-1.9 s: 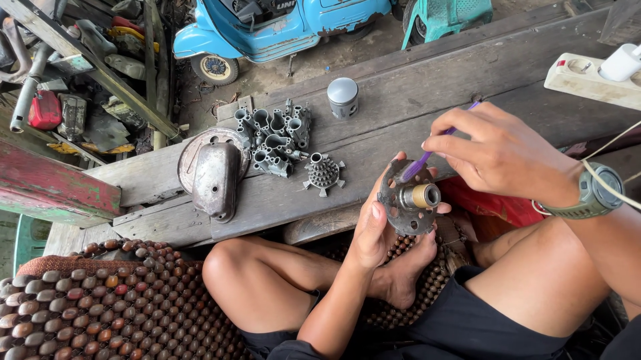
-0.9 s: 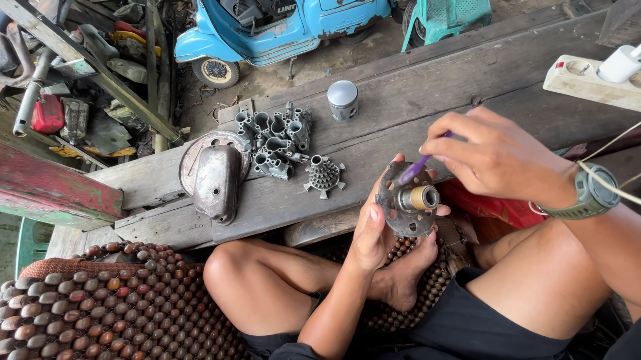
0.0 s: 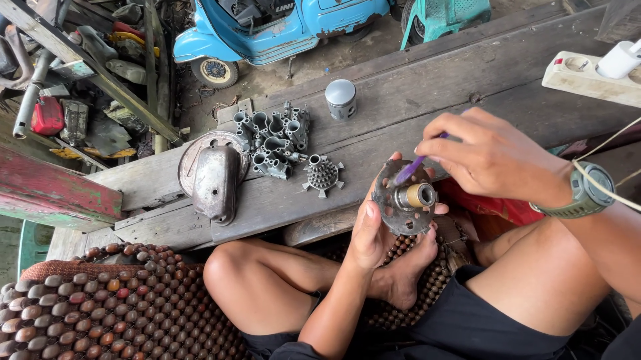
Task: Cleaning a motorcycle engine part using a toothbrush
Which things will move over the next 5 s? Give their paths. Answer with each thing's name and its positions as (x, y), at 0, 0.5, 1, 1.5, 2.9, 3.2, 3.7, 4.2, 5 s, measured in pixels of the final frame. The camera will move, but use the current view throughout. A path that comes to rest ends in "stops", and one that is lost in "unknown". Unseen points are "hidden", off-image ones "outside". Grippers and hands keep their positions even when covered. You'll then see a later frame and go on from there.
purple toothbrush: (432, 146) (434, 147) (436, 142) (440, 135) (439, 138) (438, 140) (442, 136) (435, 152) (440, 142)

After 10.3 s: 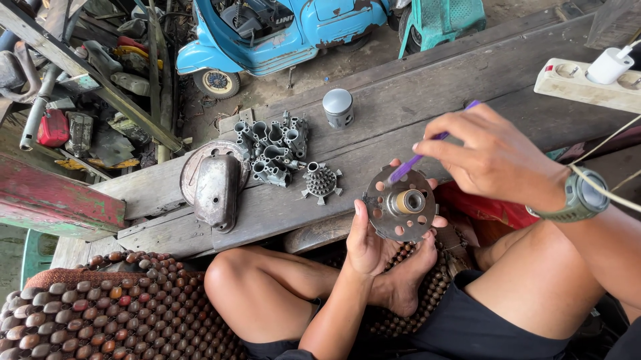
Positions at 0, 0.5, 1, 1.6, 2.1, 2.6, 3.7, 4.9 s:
purple toothbrush: (433, 143) (435, 143) (426, 158) (430, 153) (428, 160) (432, 152) (437, 144) (439, 142)

